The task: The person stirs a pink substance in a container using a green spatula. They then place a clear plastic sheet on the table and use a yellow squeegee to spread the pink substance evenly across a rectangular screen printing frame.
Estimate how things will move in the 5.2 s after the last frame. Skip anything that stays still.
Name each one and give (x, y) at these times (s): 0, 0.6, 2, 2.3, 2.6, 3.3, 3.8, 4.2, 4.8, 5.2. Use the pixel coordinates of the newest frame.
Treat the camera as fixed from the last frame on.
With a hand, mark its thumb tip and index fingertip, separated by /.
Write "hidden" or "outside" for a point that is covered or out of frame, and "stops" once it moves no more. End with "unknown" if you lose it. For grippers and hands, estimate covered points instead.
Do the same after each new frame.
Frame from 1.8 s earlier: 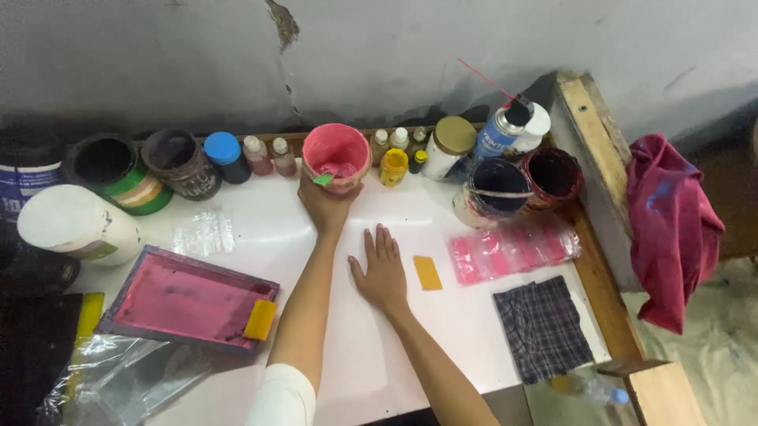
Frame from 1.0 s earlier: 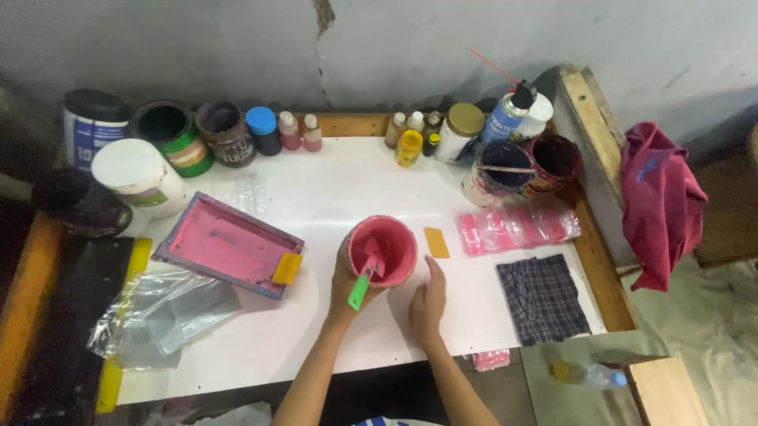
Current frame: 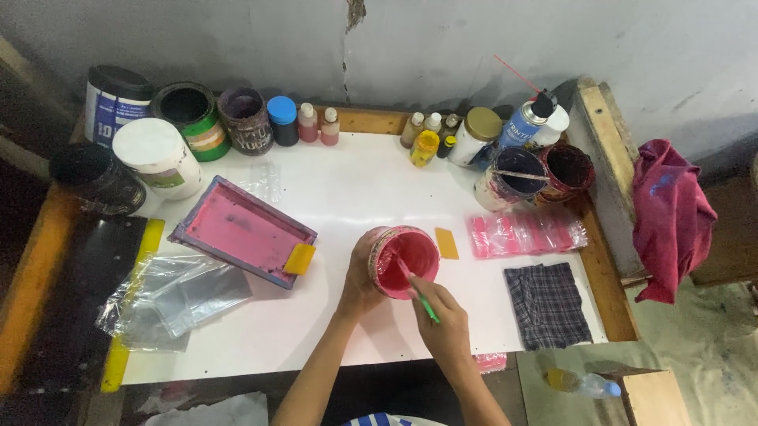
pink ink container: (402, 262) (400, 264) (406, 262) (409, 264) (403, 263) (396, 256) (410, 268) (416, 280) (398, 267) (405, 272)
green-handled spatula: (416, 290) (426, 293) (422, 301) (419, 304) (422, 291) (439, 281) (448, 262) (442, 259) (419, 284) (412, 291)
left hand: (417, 273)/(404, 233) (415, 289)/(396, 236) (416, 280)/(391, 238) (414, 276)/(386, 246) (411, 274)/(388, 244) (413, 274)/(376, 234) (416, 285)/(390, 251) (423, 310)/(403, 260) (422, 305)/(383, 238) (418, 303)/(394, 244)
right hand: (411, 297)/(409, 275) (422, 307)/(415, 278) (421, 313)/(417, 295) (409, 310)/(409, 298) (421, 292)/(414, 286) (464, 280)/(450, 278) (455, 256)/(452, 253) (432, 250)/(432, 248) (423, 296)/(413, 287) (430, 308)/(404, 288)

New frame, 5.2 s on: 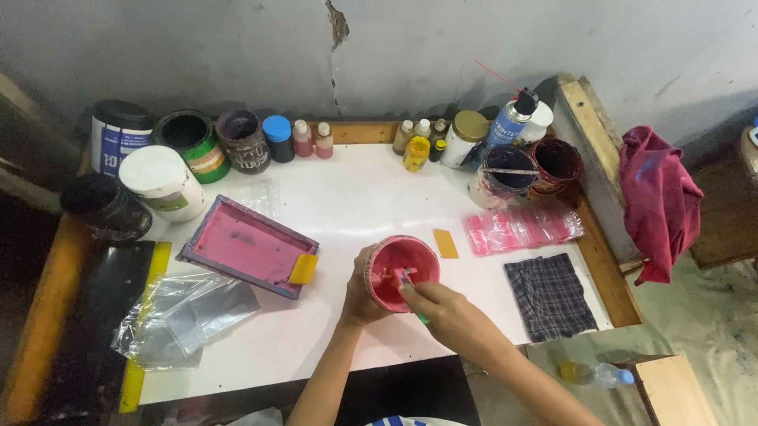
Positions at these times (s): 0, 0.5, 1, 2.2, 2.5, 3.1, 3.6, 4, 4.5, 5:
pink ink container: (402, 273) (406, 277) (402, 271) (397, 272) (396, 268) (410, 279) (402, 275) (402, 276) (402, 270) (416, 281)
green-handled spatula: (410, 291) (425, 289) (423, 302) (429, 281) (441, 285) (420, 300) (409, 300) (418, 290) (419, 305) (435, 299)
right hand: (429, 306)/(402, 289) (444, 305)/(421, 292) (421, 318)/(415, 299) (456, 285)/(441, 279) (464, 285)/(457, 280) (413, 307)/(416, 307) (412, 316)/(406, 309) (424, 313)/(417, 301) (416, 326)/(419, 313) (463, 328)/(428, 304)

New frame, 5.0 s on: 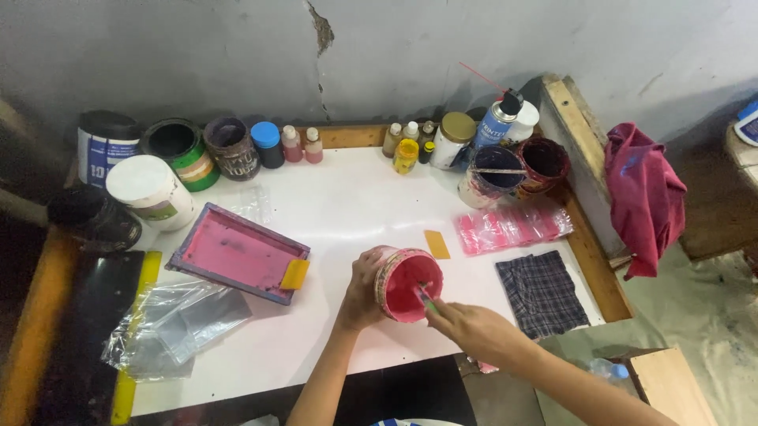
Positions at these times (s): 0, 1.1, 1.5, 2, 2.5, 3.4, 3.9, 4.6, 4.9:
pink ink container: (406, 283) (386, 276) (389, 278) (386, 277) (382, 277) (382, 280) (383, 282) (391, 281) (393, 280)
green-handled spatula: (426, 301) (427, 299) (423, 315) (399, 313) (392, 310) (381, 311) (389, 313) (410, 287) (409, 289)
left hand: (414, 302)/(386, 262) (392, 283)/(357, 270) (396, 286)/(366, 273) (392, 284)/(362, 263) (388, 286)/(357, 260) (395, 291)/(369, 253) (397, 297)/(371, 254) (405, 292)/(376, 255) (402, 288)/(372, 259)
right hand: (455, 329)/(419, 306) (445, 303)/(437, 295) (434, 324)/(428, 310) (399, 331)/(398, 309) (390, 326)/(388, 304) (395, 334)/(377, 324) (411, 341)/(387, 328) (435, 322)/(403, 294) (428, 317)/(404, 287)

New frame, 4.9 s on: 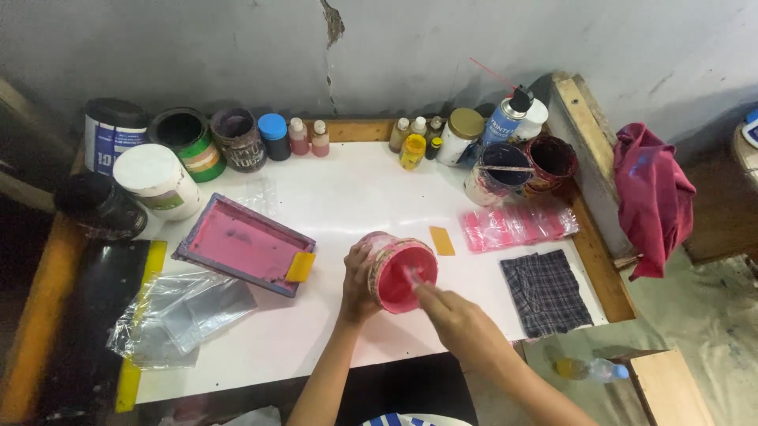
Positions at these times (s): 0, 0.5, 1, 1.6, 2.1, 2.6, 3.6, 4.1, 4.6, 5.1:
pink ink container: (400, 273) (397, 272) (390, 257) (381, 250) (379, 249) (379, 248) (389, 257) (381, 239) (379, 178) (363, 141)
green-handled spatula: (417, 283) (413, 284) (430, 275) (446, 269) (445, 270) (440, 271) (432, 282) (413, 247) (409, 178) (363, 141)
dark plaid cloth: (546, 292) (546, 292) (546, 292) (546, 292) (546, 292) (546, 292) (546, 292) (546, 292) (540, 292) (461, 305)
left hand: (409, 282)/(380, 252) (409, 289)/(377, 251) (412, 283)/(367, 239) (404, 278)/(365, 239) (402, 276)/(363, 237) (401, 274)/(361, 237) (409, 277)/(368, 237) (407, 264)/(364, 222) (402, 200)/(365, 165) (379, 192)/(360, 178)
right hand: (435, 310)/(412, 281) (429, 288)/(419, 280) (463, 282)/(449, 276) (482, 292)/(471, 277) (476, 302)/(469, 282) (471, 304)/(465, 284) (454, 294)/(448, 280) (485, 259)/(477, 246) (519, 279)/(535, 283) (439, 316)/(449, 299)

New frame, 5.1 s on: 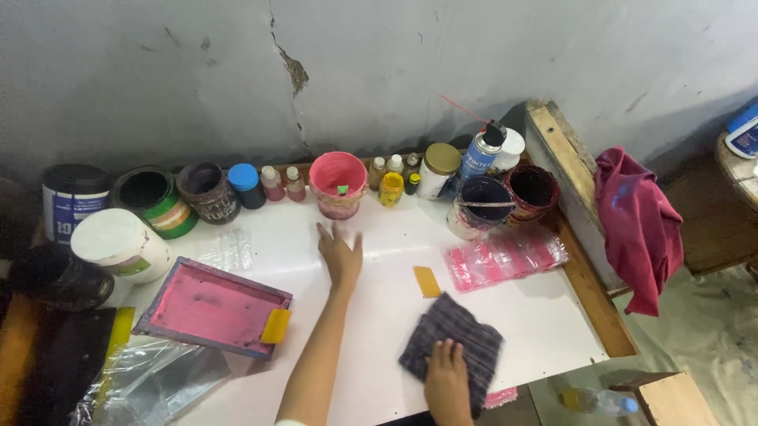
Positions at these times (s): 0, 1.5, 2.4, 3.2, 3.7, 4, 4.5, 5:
dark plaid cloth: (451, 350) (489, 341) (517, 324) stops
clear plastic sheet: (225, 251) (225, 251) (225, 251) (222, 257) (229, 256) (238, 240) (263, 242) (297, 242)
left hand: (358, 235)/(336, 222) (383, 319)/(377, 306) (324, 362)/(318, 376) (255, 375)/(249, 368) (254, 383)/(253, 376) (277, 338)/(300, 326) (262, 237)/(266, 233) (238, 233)/(242, 229)
right hand: (430, 363)/(439, 342) (480, 342)/(472, 321) (361, 325)/(361, 319) (241, 255)/(241, 250) (252, 245)/(248, 247) (262, 239)/(265, 240) (287, 242)/(290, 240) (331, 246)/(338, 244)

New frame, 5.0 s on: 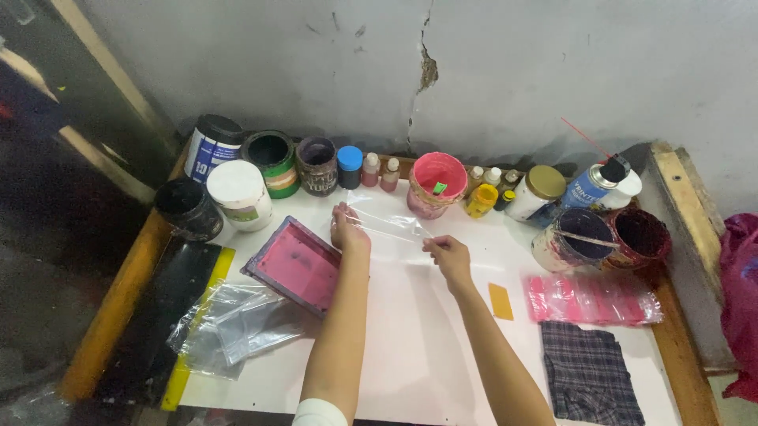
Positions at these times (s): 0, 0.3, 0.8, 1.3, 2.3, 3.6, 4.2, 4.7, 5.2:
clear plastic sheet: (388, 231) (418, 244) (462, 289) (470, 300) (458, 286) (444, 276) stops
left hand: (333, 209)/(335, 206) (352, 210)/(351, 209) (401, 273)/(397, 256) (399, 301)/(402, 284) (409, 282)/(411, 266) (409, 280)/(402, 262) (404, 283)/(403, 270) (398, 285)/(403, 275) (411, 285)/(414, 271)
right hand: (424, 242)/(428, 242) (472, 264)/(475, 262) (537, 307)/(539, 292) (544, 327)/(542, 303) (510, 291)/(510, 278) (498, 286)/(496, 274) stops

